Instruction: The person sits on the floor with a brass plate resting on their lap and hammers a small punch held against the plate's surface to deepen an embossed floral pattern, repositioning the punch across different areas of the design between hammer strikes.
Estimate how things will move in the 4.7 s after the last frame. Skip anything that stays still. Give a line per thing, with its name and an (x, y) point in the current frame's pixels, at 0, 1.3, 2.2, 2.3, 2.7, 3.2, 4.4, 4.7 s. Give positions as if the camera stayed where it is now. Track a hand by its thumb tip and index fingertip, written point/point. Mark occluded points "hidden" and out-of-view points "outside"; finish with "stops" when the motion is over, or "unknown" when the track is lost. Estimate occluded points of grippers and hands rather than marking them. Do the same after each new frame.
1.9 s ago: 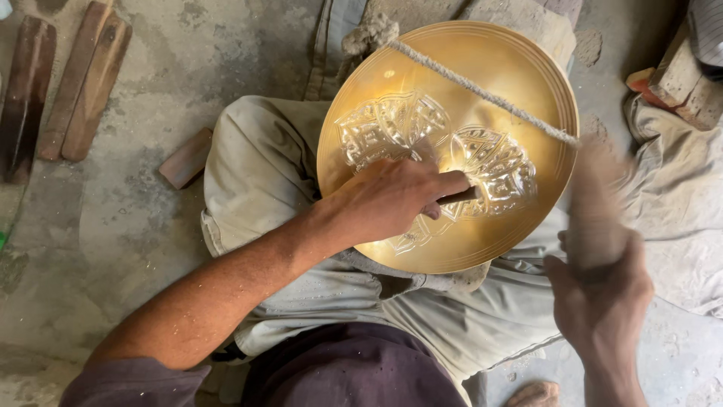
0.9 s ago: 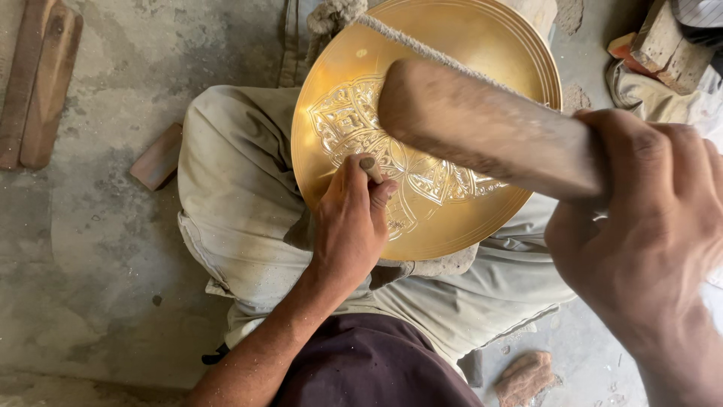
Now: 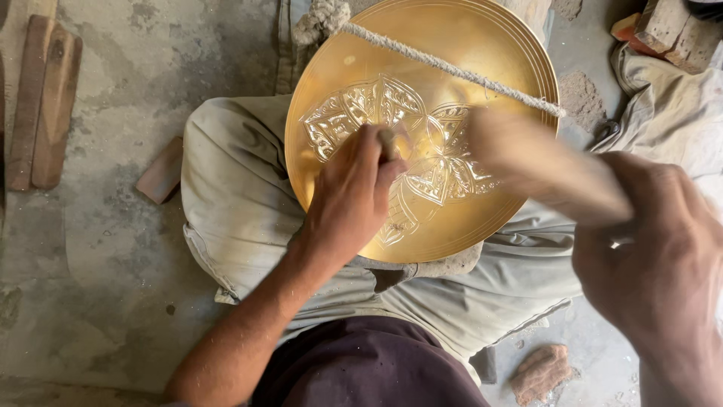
wooden mallet stick: (565, 179) (518, 171) (496, 110) (494, 140) (498, 149) (591, 207) (421, 291) (421, 291)
small punch: (390, 147) (406, 160) (386, 154) (390, 161) (398, 164) (207, 174) (238, 216) (213, 201)
left hand: (410, 165)/(393, 152) (404, 176)/(402, 158) (404, 169)/(386, 161) (405, 171)/(387, 165) (408, 175)/(394, 165) (243, 176)/(216, 176) (261, 210)/(254, 208) (227, 205)/(222, 190)
right hand: (595, 207)/(609, 159) (541, 197)/(549, 165) (592, 133)/(586, 89) (591, 138)/(565, 106) (590, 149)/(577, 100) (546, 234)/(582, 233) (501, 194)/(538, 180) (477, 209)/(474, 202)

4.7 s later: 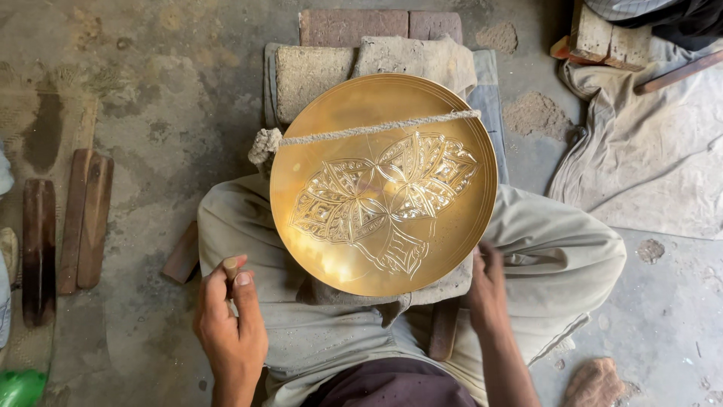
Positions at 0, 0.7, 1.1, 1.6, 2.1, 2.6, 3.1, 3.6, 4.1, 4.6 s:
wooden mallet stick: (444, 328) (562, 252) (557, 243) (604, 256) (603, 265) (594, 240) (580, 246) (577, 159) (441, 186) (436, 170)
small punch: (230, 272) (247, 254) (252, 239) (345, 211) (341, 213) (390, 210) (305, 218) (361, 227) (367, 225) (372, 223)
left hand: (243, 274)/(237, 261) (264, 251)/(241, 230) (269, 237)/(256, 222) (367, 218)/(350, 205) (360, 217)/(347, 201) (405, 221)/(395, 204) (327, 221)/(313, 215) (384, 223)/(365, 221) (397, 225)/(379, 225) (394, 224)/(376, 222)
right hand: (478, 238)/(477, 233) (552, 247)/(545, 249) (547, 239)/(539, 244) (546, 285)/(566, 269) (546, 283)/(576, 283) (553, 269)/(603, 259) (536, 263)/(543, 266) (549, 208)/(577, 178) (514, 164)/(483, 138) (506, 164)/(487, 139)

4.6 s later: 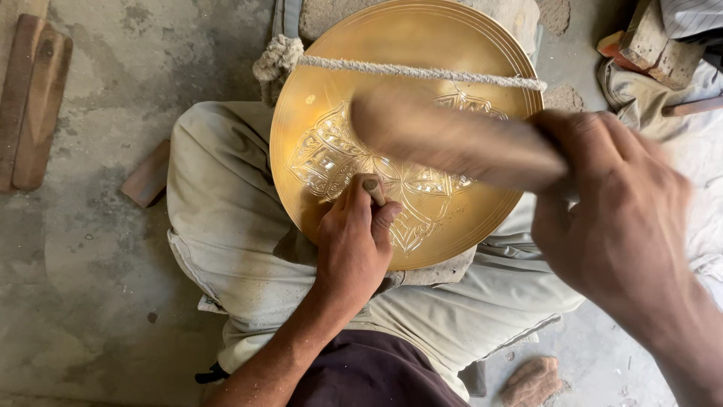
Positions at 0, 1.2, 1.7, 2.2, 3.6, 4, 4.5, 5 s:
wooden mallet stick: (486, 147) (531, 217) (637, 246) (537, 214) (558, 298) (544, 284) (545, 266) (549, 241)
small punch: (376, 193) (359, 187) (456, 203) (443, 201) (451, 231) (407, 154) (421, 182) (421, 183)
left hand: (402, 200)/(382, 193) (387, 201)/(362, 173) (448, 226)/(465, 191) (439, 222)/(442, 197) (429, 225)/(450, 225) (410, 183)/(418, 140) (411, 198)/(433, 167) (401, 182)/(426, 174)
right hand: (564, 159)/(551, 123) (568, 239)/(590, 196) (578, 276)/(616, 256) (577, 240)/(586, 222) (510, 307)/(540, 292) (491, 312)/(523, 297) (517, 264)/(545, 250) (506, 245)/(521, 236)

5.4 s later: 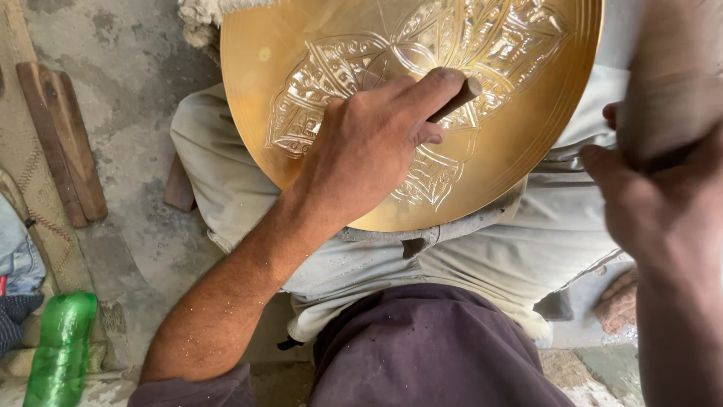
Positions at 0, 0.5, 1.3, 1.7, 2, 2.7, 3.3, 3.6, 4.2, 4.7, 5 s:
wooden mallet stick: (676, 96) (664, 128) (530, 106) (507, 101) (549, 67) (660, 195) (538, 184) (595, 207) (553, 220) outside (643, 20)
small punch: (454, 102) (436, 114) (404, 129) (393, 138) (383, 140) (441, 112) (451, 143) (449, 151) (447, 116) (450, 58) (471, 62)
left hand: (440, 116)/(457, 82) (427, 137)/(436, 96) (415, 149)/(410, 106) (404, 153)/(387, 117) (402, 156)/(380, 127) (434, 141)/(446, 87) (426, 146)/(457, 126) (420, 149)/(464, 132) (430, 123)/(445, 107) (458, 92)/(454, 26) (461, 81)/(471, 41)
right hand: (602, 145)/(652, 92) (600, 153)/(638, 105) (604, 124)/(611, 91) (617, 114)/(577, 53) (610, 128)/(591, 71) (592, 198)/(608, 190) (535, 236)/(578, 219) (511, 245)/(552, 230) (520, 251)/(557, 238) (682, 157)/outside outside

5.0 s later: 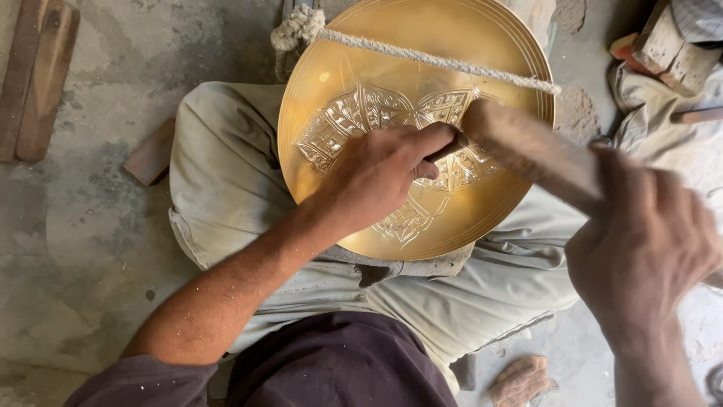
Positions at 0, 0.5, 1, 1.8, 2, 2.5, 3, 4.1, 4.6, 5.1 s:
wooden mallet stick: (548, 164) (522, 104) (586, 150) (622, 168) (636, 159) (521, 138) (437, 142) (604, 163) (507, 153) (380, 166)
small punch: (446, 149) (396, 151) (448, 153) (424, 130) (433, 148) (411, 149) hidden (433, 159) (401, 162) hidden
left hand: (436, 160)/(450, 136) (418, 162)/(400, 153) (438, 166)/(449, 146) (430, 160)/(424, 139) (430, 170)/(430, 142) (418, 164)/(413, 142) (400, 172)/(381, 169) (423, 179)/(430, 154) (409, 174)/(405, 151) (368, 194)/(363, 184)
right hand: (610, 210)/(642, 160) (610, 158)/(615, 83) (621, 189)/(629, 145) (609, 221)/(641, 183) (599, 216)/(647, 169) (595, 159)/(580, 107) (567, 174)/(524, 91) (577, 203)/(583, 161) (558, 192)/(559, 148) (486, 190)/(450, 138)

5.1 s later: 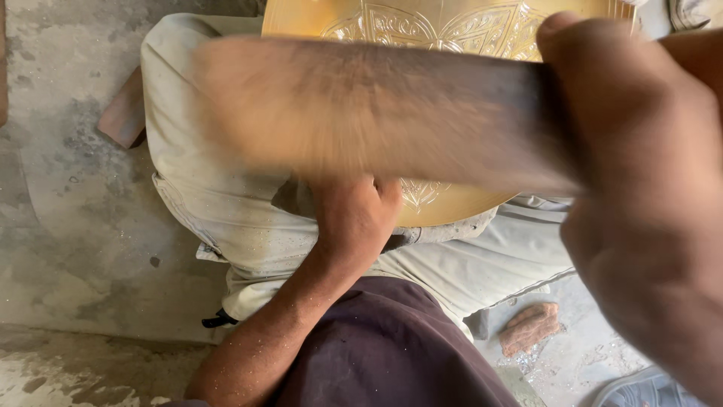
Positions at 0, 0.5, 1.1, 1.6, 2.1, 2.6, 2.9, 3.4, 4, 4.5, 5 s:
wooden mallet stick: (412, 116) (466, 148) (507, 106) (680, 132) (565, 230) (631, 184) (561, 123) (586, 105) (623, 101) (551, 87) (462, 68)
small punch: hidden hidden hidden (461, 117) (492, 166) (445, 95) (440, 101) (433, 96) (424, 100) (417, 109) (365, 125)
left hand: (385, 148)/(379, 137) (392, 172)/(387, 162) (413, 137)/(393, 123) (436, 120)/(451, 107) (464, 150)/(480, 143) (447, 120)/(459, 72) (441, 120)/(448, 82) (436, 122)/(438, 85) (429, 130)/(421, 90) (422, 125)/(420, 92) (397, 137)/(371, 129)
right hand: (565, 145)/(527, 68) (532, 150)/(516, 82) (605, 130)/(582, 59) (624, 194)/(634, 151) (535, 251)/(577, 230) (564, 227)/(619, 207) (616, 186)/(636, 153) (634, 166)/(626, 109) (628, 164)/(628, 126) (635, 141)/(633, 120) (630, 132)/(584, 47)

